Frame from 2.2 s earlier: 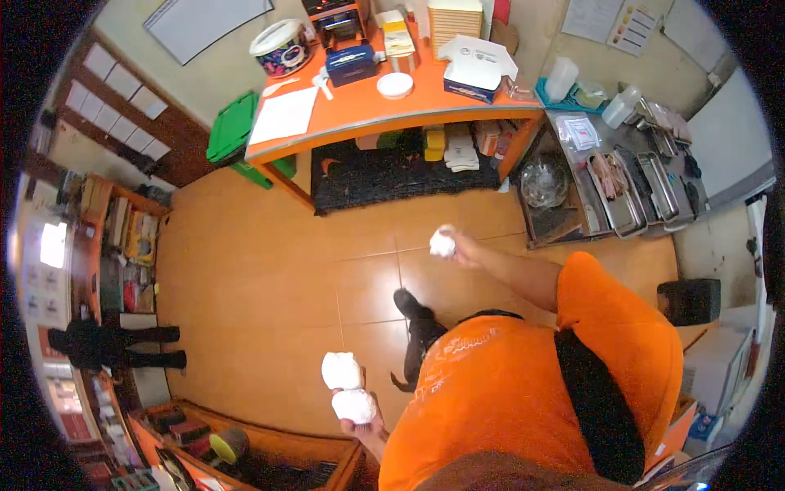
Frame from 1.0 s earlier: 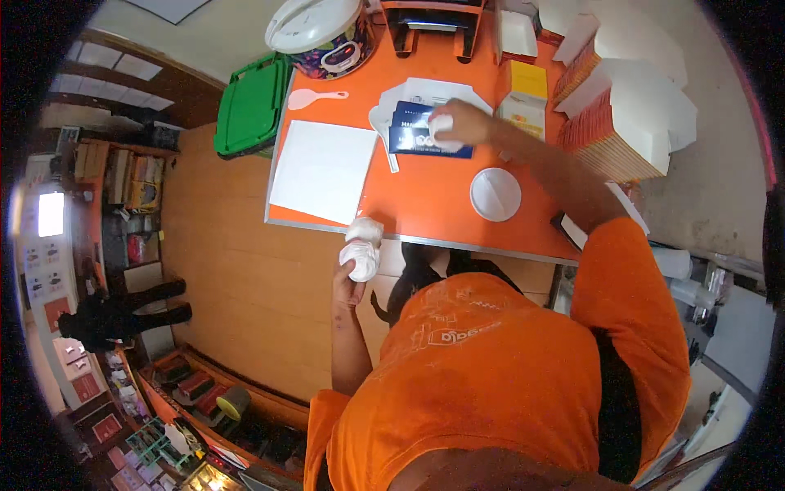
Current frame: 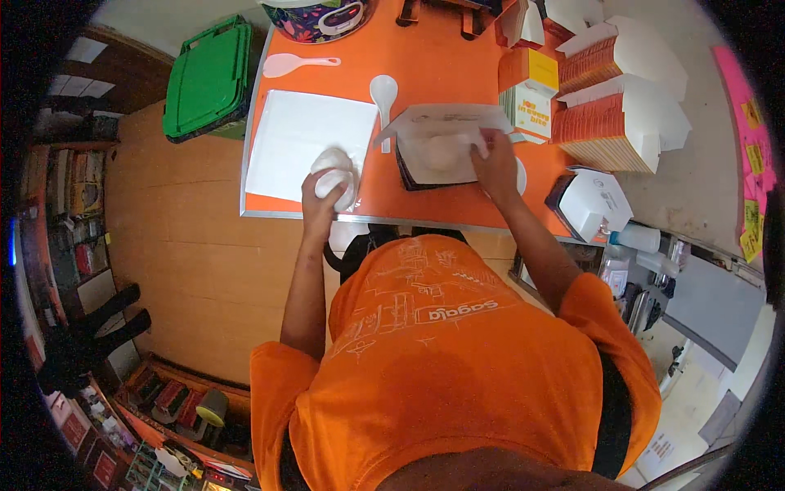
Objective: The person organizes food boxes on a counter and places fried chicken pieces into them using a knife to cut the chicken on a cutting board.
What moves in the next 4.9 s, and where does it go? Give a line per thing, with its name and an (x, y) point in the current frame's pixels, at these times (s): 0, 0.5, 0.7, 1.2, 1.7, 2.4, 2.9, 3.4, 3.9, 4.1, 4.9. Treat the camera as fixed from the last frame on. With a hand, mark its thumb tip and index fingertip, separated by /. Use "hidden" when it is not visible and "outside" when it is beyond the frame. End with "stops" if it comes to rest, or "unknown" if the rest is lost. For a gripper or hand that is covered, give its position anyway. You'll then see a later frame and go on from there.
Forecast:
paper-wrapped rice ball: (475, 144) (458, 142) (458, 142) (458, 142) (458, 142) (458, 142) (458, 142) hidden hidden hidden (474, 129)
paper-wrapped rice ball: (334, 188) (392, 204) hidden hidden hidden (385, 198) stops
paper takeaway box: (442, 147) (443, 144) (446, 143) (455, 139) (456, 138) (450, 117) (455, 116) (461, 120) (470, 123) (469, 117) (468, 110)
left hand: (343, 183)/(331, 169) (400, 199)/(385, 186) (412, 168)/(399, 173) (411, 160)/(404, 168) (411, 156)/(405, 158) (439, 149)/(406, 121) (440, 148)/(405, 126) (447, 155)/(415, 135) (420, 123)/(405, 105) (424, 123)/(417, 114) (414, 120)/(419, 93)
right hand: (471, 142)/(487, 130) (483, 142)/(491, 141) (479, 145)/(486, 145) (477, 141)/(483, 138) (488, 141)/(492, 136) (450, 154)/(455, 151) (452, 159)/(456, 156) (449, 148)/(460, 151) (463, 156)/(471, 153) (476, 158)/(479, 155) (503, 159)/(520, 145)

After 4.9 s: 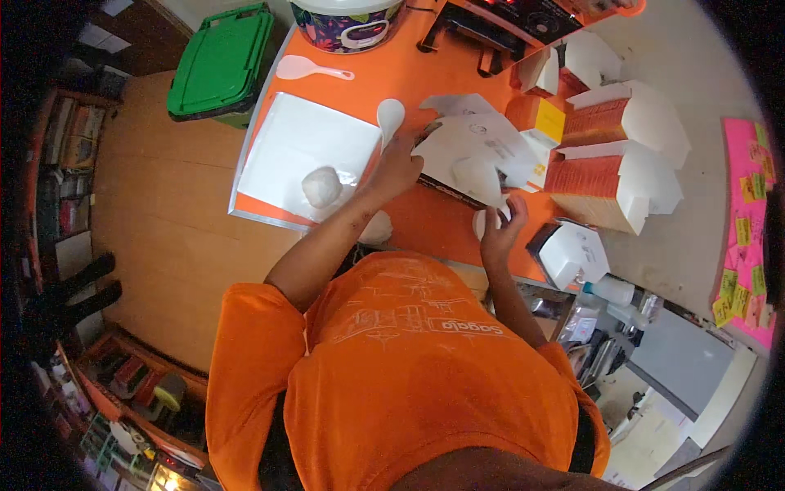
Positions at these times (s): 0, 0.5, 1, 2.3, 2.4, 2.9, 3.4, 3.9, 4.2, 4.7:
paper-wrapped rice ball: (470, 174) (365, 125) hidden hidden hidden hidden (318, 124) stops
paper takeaway box: (469, 157) (340, 118) (301, 117) (304, 114) (290, 118) (287, 119) (295, 114) stops
paper takeaway box: hidden (470, 151) (470, 151) (470, 151) (470, 151) (470, 151) (455, 150) (449, 169) (480, 148) (523, 64)
paper takeaway box: hidden hidden hidden hidden hidden hidden hidden hidden (422, 187) (439, 169)
left hand: (413, 153)/(423, 126) (279, 134)/(283, 109) (340, 149)/(330, 142) (328, 142)/(322, 139) (317, 144)/(312, 141) (326, 142)/(321, 134) (424, 161)/(408, 137) (409, 181)/(395, 154) (400, 199)/(385, 178) (407, 205)/(395, 187)
right hand: (492, 204)/(511, 193) (372, 147)/(389, 128) (353, 141)/(354, 133) (354, 129)/(338, 114) (338, 128)/(328, 116) (334, 152)/(332, 147) (435, 166)/(433, 171) (432, 187)/(436, 187) (485, 139)/(474, 143) (514, 54)/(505, 55)

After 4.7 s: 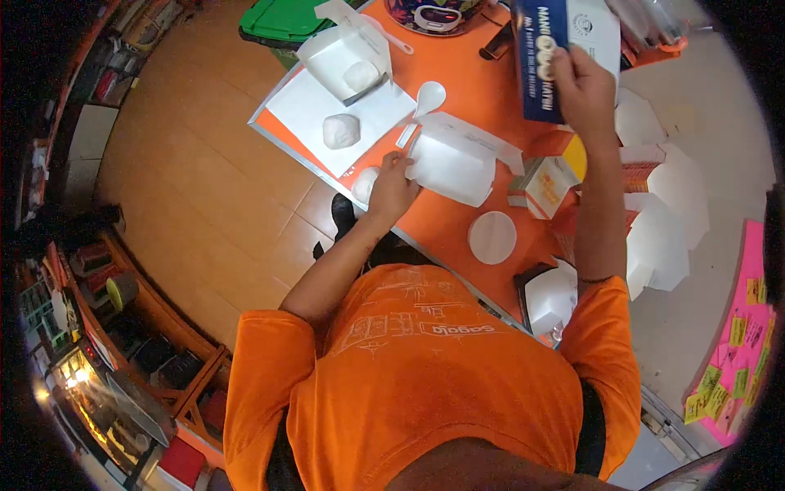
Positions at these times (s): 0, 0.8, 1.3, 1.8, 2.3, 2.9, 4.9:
paper-wrapped rice ball: (365, 185) (458, 171) (461, 149) (461, 149) (461, 149) (461, 149) (281, 183)
paper-wrapped rice ball: (341, 131) (341, 131) (349, 133) (394, 137) (495, 123) (481, 111) (458, 104)
paper takeaway box: (345, 58) (345, 58) (345, 58) (345, 58) (345, 58) (322, 104) (235, 229)
paper takeaway box: (562, 55) (504, 92) (499, 96) (499, 96) (499, 96) (499, 96) (459, 100)
paper takeaway box: (456, 160) (467, 156) (458, 157) (445, 190) (446, 183) (429, 167) (320, 186)
left hand: (413, 180)/(409, 160) (442, 192)/(466, 170) (362, 157)/(366, 127) (398, 147)/(409, 112) (486, 127)/(505, 127) (373, 129)/(365, 127) (270, 206)/(266, 206)
right hand: (557, 47)/(551, 53) (494, 128)/(485, 121) (466, 191)/(467, 179) (441, 228)/(438, 216) (440, 221)/(453, 224) (391, 199)/(389, 183) (484, 132)/(475, 122)

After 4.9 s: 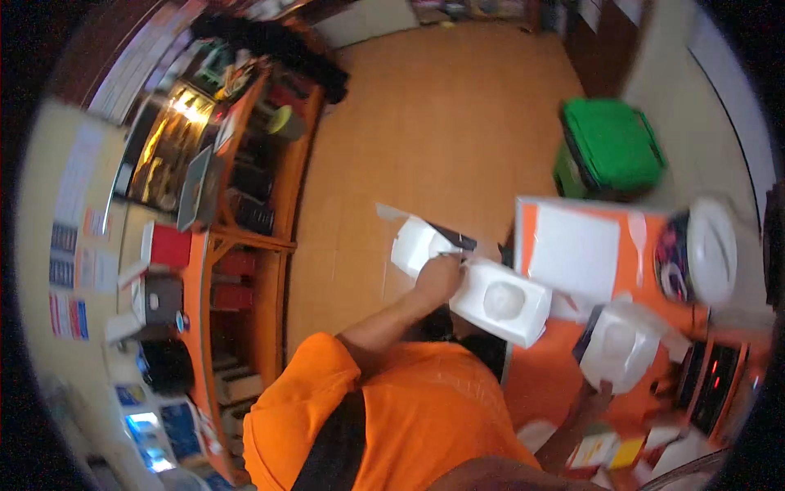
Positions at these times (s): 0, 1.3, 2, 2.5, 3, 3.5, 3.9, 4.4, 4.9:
paper-wrapped rice ball: (503, 300) (283, 139) (297, 155) (283, 143) (286, 139) (304, 131) (300, 125) (304, 131) (251, 116)
paper-wrapped rice ball: (617, 342) (373, 79) (353, 101) (290, 88) (262, 93) (261, 95) (259, 95) hidden hidden
paper takeaway box: (423, 245) (270, 202) (283, 221) (267, 198) (260, 177) (276, 164) (274, 152) (277, 160) (254, 178)
paper takeaway box: (621, 345) (374, 78) (359, 100) (294, 89) (258, 94) (257, 97) (257, 98) (250, 99) (255, 95)
paper takeaway box: (503, 301) (315, 155) (324, 171) (299, 155) (290, 148) (304, 137) (300, 128) (305, 130) (263, 139)
left hand: (461, 265)/(457, 259) (294, 184)/(297, 187) (306, 199)/(308, 209) (288, 184)/(290, 194) (279, 168)/(281, 179) (296, 154)/(293, 166) (292, 142)/(291, 155) (293, 152)/(293, 161) (267, 163)/(268, 172)
right hand: (608, 377)/(611, 363) (394, 79)/(394, 79) (373, 92)/(373, 94) (309, 77)/(310, 84) (274, 88)/(274, 93) (270, 94)/(269, 98) (266, 95)/(270, 88) (255, 98)/(255, 92) (278, 124)/(279, 122)

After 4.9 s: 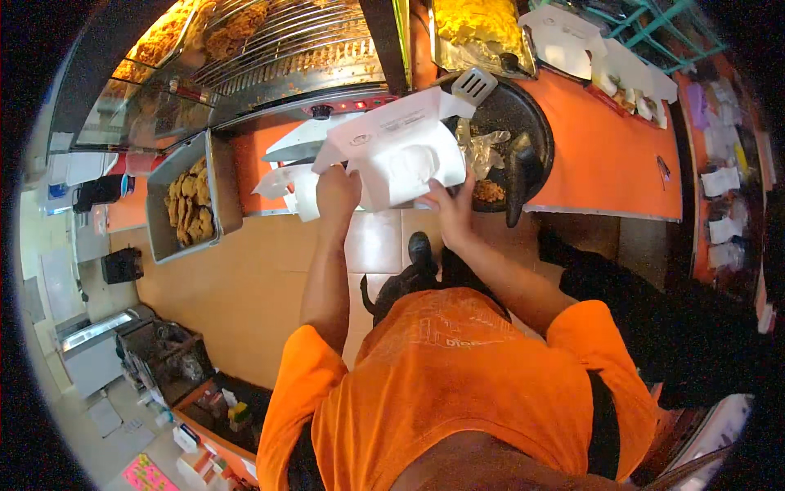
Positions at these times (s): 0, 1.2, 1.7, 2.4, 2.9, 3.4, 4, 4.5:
paper-wrapped rice ball: hidden (320, 180) (320, 180) (320, 180) (320, 180) (320, 180) (339, 181) (355, 183)
paper-wrapped rice ball: (415, 166) (455, 134) (517, 125) (587, 122) (585, 119) hidden hidden hidden
paper takeaway box: (298, 190) (328, 177) (328, 177) (328, 177) (328, 177) (328, 177) (348, 169) (346, 187)
paper takeaway box: (400, 152) (437, 145) (460, 173) (576, 106) (571, 108) (565, 89) stops
left hand: (356, 169)/(343, 171) (391, 165)/(384, 142) (402, 174)/(404, 149) (543, 87)/(534, 71) (546, 96)/(540, 96) (516, 117)/(506, 119) (357, 171)/(332, 156) (298, 201)/(282, 194)
right hand: (437, 180)/(459, 158) (476, 172)/(482, 146) (496, 157)/(492, 141) (608, 130)/(603, 129) (600, 119)/(600, 122) (577, 108)/(579, 106) (381, 180)/(387, 177) (383, 201)/(378, 187)

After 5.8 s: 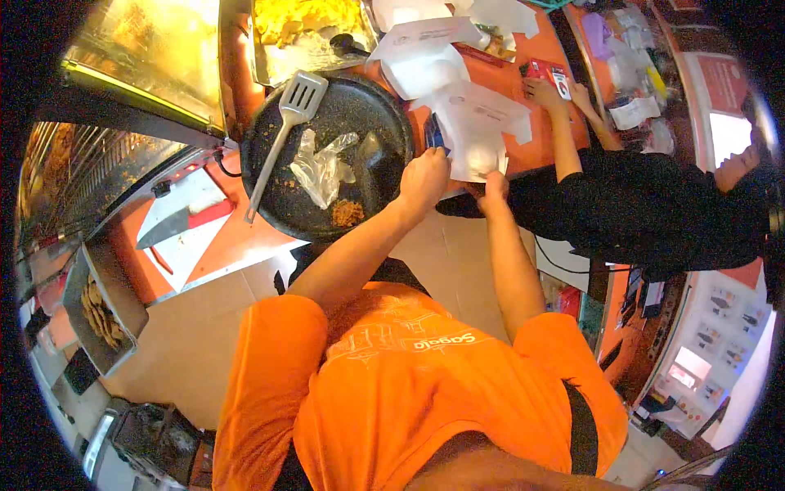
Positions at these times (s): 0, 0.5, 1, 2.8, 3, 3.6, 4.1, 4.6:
paper takeaway box: (476, 133) (472, 134) (476, 134) (457, 131) stops
red-handled knife: (185, 222) (185, 222) (185, 222) (185, 222) (190, 209) (204, 212) (331, 210) (334, 176)
white cutting board: (184, 228) (184, 228) (184, 228) (184, 228) (182, 227) (206, 213) (198, 214) (147, 249)
left hand: (451, 155)/(442, 154) (441, 137)/(430, 139) (435, 144)/(433, 149) (130, 265)/(150, 240) (165, 247)/(160, 244) (173, 239)/(171, 234) (161, 237)/(165, 232) (133, 245)/(120, 235)
right hand: (487, 164)/(482, 160) (490, 160)/(496, 160) (477, 151)/(494, 131) (176, 319)/(171, 314) (218, 221)/(211, 203) (239, 228)/(233, 219) (328, 275)/(345, 265) (330, 235)/(345, 223)

